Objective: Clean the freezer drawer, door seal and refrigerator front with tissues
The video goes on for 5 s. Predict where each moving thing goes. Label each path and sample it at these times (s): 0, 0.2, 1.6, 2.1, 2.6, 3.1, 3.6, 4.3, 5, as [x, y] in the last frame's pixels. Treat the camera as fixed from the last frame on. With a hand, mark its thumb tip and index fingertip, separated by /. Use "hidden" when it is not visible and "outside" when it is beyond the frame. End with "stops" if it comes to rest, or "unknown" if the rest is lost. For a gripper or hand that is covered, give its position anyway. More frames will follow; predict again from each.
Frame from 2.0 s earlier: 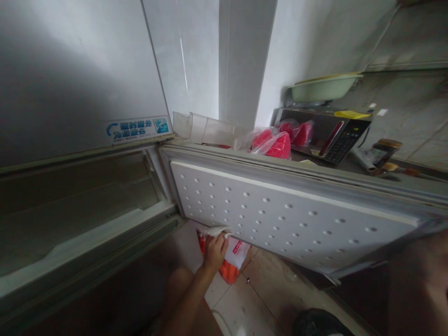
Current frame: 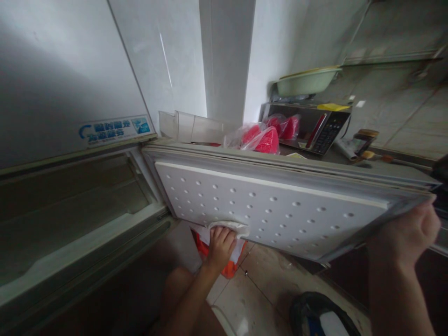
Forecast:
silver refrigerator door with dimpled white lining: [246, 207] [247, 207] [254, 214] [262, 217] [258, 214] [259, 215] stops
white tissue: [229, 227] [224, 217] [282, 207] [189, 195] [328, 231] [263, 225] [179, 201] [207, 208] [305, 262]
left hand: [234, 236]/[237, 238] [229, 223]/[233, 224] [298, 220]/[294, 224] [187, 192]/[188, 195] [356, 260]/[345, 259] [279, 239]/[274, 243] [177, 203]/[179, 210] [223, 216]/[223, 222] [305, 278]/[299, 278]
right hand: [439, 197]/[400, 208] [443, 199]/[400, 207] [438, 209]/[411, 187] outside/[421, 190] [442, 212]/[412, 189] [442, 212]/[420, 189] [447, 218]/[423, 194] outside/[423, 193] [447, 218]/[430, 198]

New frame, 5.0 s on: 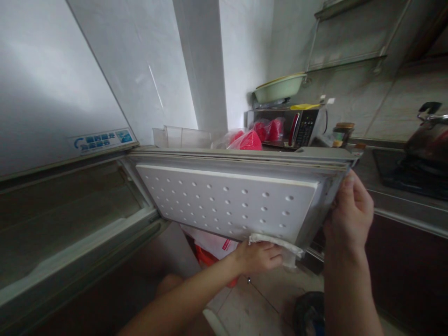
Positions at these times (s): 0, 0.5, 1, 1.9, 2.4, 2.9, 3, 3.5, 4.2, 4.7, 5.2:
white tissue: [277, 245] [213, 233] [149, 223] [288, 246] [247, 252] [169, 216] [151, 207] [194, 218] [292, 252] [224, 233] [177, 219]
left hand: [276, 260]/[272, 261] [209, 235]/[210, 235] [147, 221]/[151, 225] [297, 268]/[289, 266] [237, 256]/[236, 257] [174, 220]/[175, 220] [162, 214]/[162, 215] [208, 225]/[209, 231] [298, 275]/[291, 275] unknown
right hand: [346, 178]/[339, 165] [346, 179]/[338, 165] [346, 179]/[337, 164] [354, 189]/[348, 170] [352, 191]/[345, 174] [353, 191]/[346, 172] [354, 192]/[350, 173] [354, 192]/[349, 173] [345, 189]/[343, 170] [346, 189]/[343, 171] [348, 190]/[346, 172]

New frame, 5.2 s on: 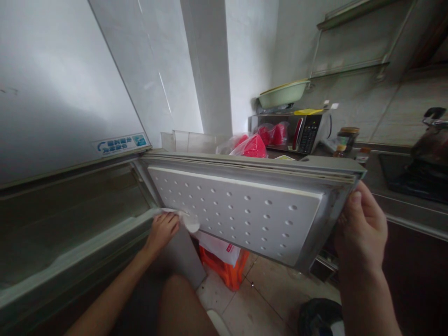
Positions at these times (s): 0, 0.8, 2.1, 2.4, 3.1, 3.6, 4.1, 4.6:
white tissue: [184, 219] [196, 214] [151, 201] [129, 217] [213, 220] [235, 241] [183, 214] [265, 240]
left hand: [177, 223]/[178, 224] [209, 219]/[209, 228] [141, 205]/[142, 213] [119, 219]/[120, 224] [223, 224]/[223, 236] [228, 227]/[232, 235] [182, 207]/[183, 214] [279, 252]/[283, 262]

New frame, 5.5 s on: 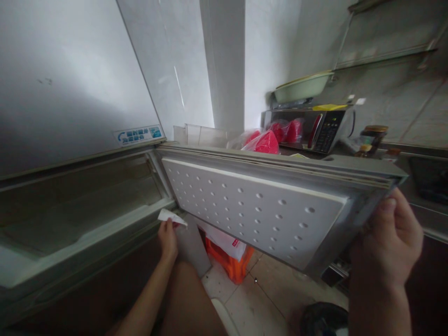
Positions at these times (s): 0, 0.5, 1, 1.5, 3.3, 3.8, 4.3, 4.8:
white tissue: [171, 217] [201, 221] [283, 264] [294, 270] [285, 261] [296, 271] [317, 263] [338, 255]
left hand: [174, 217]/[175, 220] [200, 218]/[201, 221] [286, 264]/[285, 274] [300, 271]/[296, 275] [279, 274]/[278, 283] [293, 287]/[291, 280] [230, 212]/[234, 226] [226, 155]/[229, 149]
right hand: [382, 198]/[384, 179] [386, 198]/[387, 178] [379, 198]/[377, 177] [382, 202]/[378, 180] outside [300, 293]/[297, 281] unknown

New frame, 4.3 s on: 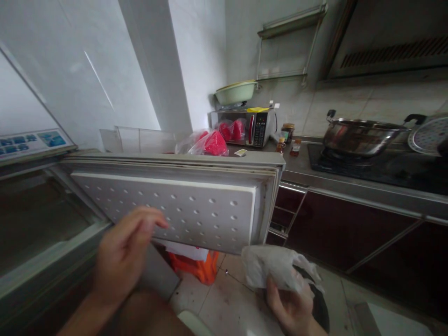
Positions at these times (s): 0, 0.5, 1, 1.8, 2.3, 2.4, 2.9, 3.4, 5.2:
silver refrigerator door with dimpled white lining: [174, 205] [177, 200] [177, 194] [182, 194] [181, 193] [181, 193] [178, 192] [180, 197] hidden
white tissue: [246, 236] [260, 225] [259, 192] [263, 176] [230, 165] [213, 166] [213, 162] [281, 186] hidden
left hand: [156, 216]/[168, 229] [151, 158]/[162, 152] [160, 150]/[170, 147] [159, 149]/[170, 147] [158, 146]/[167, 139] [157, 145]/[166, 139] [157, 144]/[168, 142] [155, 151]/[168, 145] unknown

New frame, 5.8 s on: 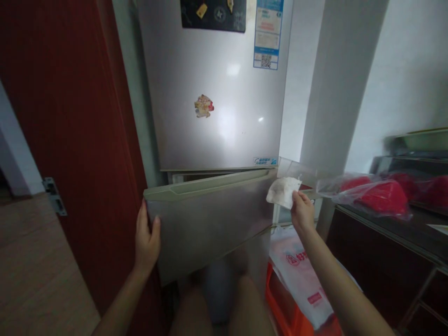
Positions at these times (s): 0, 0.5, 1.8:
silver refrigerator door with dimpled white lining: [216, 222] [218, 203] [219, 202]
white tissue: [283, 191] [282, 187] [275, 222]
left hand: [158, 217]/[144, 200] [171, 194]/[162, 186] [185, 191]/[187, 175]
right hand: [293, 192]/[294, 193] [288, 182]/[287, 180] [264, 213]/[270, 210]

